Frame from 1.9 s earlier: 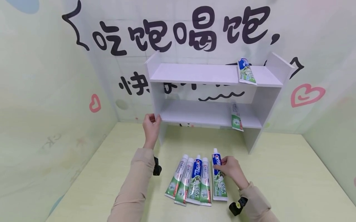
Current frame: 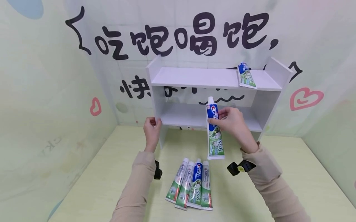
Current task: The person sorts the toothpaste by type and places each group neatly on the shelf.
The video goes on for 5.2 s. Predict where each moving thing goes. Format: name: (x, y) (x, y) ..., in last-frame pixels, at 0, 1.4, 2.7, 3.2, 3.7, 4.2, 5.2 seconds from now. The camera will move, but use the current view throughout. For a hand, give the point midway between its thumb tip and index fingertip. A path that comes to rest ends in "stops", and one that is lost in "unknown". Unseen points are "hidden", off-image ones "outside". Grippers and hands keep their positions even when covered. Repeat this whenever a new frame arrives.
blue and green Crest toothpaste tube: (214, 130) (210, 89) (211, 75) stops
right hand: (208, 118) (205, 78) (207, 66) (206, 72) (207, 66) (206, 66) (210, 102)

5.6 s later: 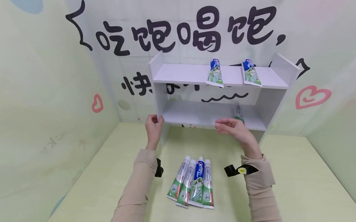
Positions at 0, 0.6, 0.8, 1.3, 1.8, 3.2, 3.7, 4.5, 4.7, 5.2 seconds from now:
white and green toothpaste tube: (208, 185) (208, 185) (208, 185) (208, 185) (208, 185) (211, 175) (212, 159) (213, 138) (214, 131) (215, 122)
right hand: (211, 124) (206, 150) (206, 156) (203, 165) (202, 169) (205, 160) (206, 145) (208, 124) (208, 117) (210, 108)

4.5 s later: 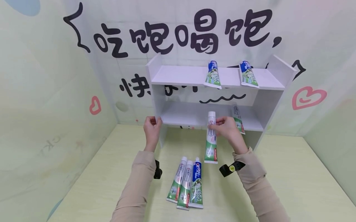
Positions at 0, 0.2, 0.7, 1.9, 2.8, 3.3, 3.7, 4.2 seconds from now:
white and green toothpaste tube: (211, 139) (212, 132) (213, 123) (215, 118) stops
right hand: (206, 125) (206, 118) (208, 109) (211, 106) (213, 107) (212, 101) (212, 102) (208, 115)

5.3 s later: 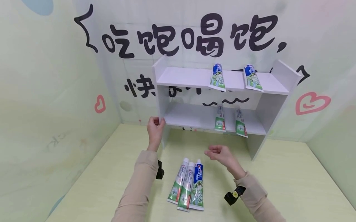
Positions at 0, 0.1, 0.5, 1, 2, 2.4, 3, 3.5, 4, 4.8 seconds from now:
blue and green Crest toothpaste tube: (197, 186) (197, 186) (197, 186) (197, 186) (197, 186) (197, 187) (197, 186) (198, 185) (200, 182) (199, 173)
right hand: (201, 149) (200, 151) (199, 157) (197, 167) (192, 177) (191, 178) (191, 178) (192, 177) (193, 174) (192, 163)

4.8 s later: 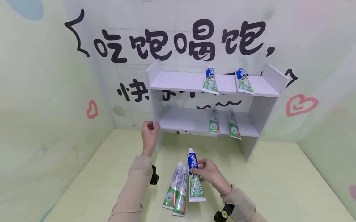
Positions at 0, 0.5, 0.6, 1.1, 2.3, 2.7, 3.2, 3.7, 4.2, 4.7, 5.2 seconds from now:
blue and green Crest toothpaste tube: (195, 176) (193, 170) (193, 168) (192, 156) (184, 122) (180, 109) (176, 90) (178, 81) stops
right hand: (187, 167) (185, 159) (185, 157) (185, 146) (176, 111) (173, 100) (171, 82) (172, 75) (174, 71) stops

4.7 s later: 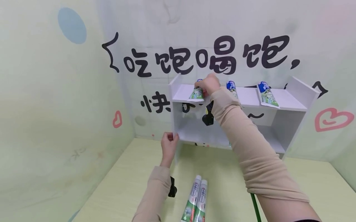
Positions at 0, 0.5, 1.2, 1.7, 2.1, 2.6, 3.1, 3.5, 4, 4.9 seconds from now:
right hand: (194, 86) (195, 85) (198, 86) (200, 96) (206, 121) (211, 133) (211, 148) (209, 160) (205, 173) (196, 192)

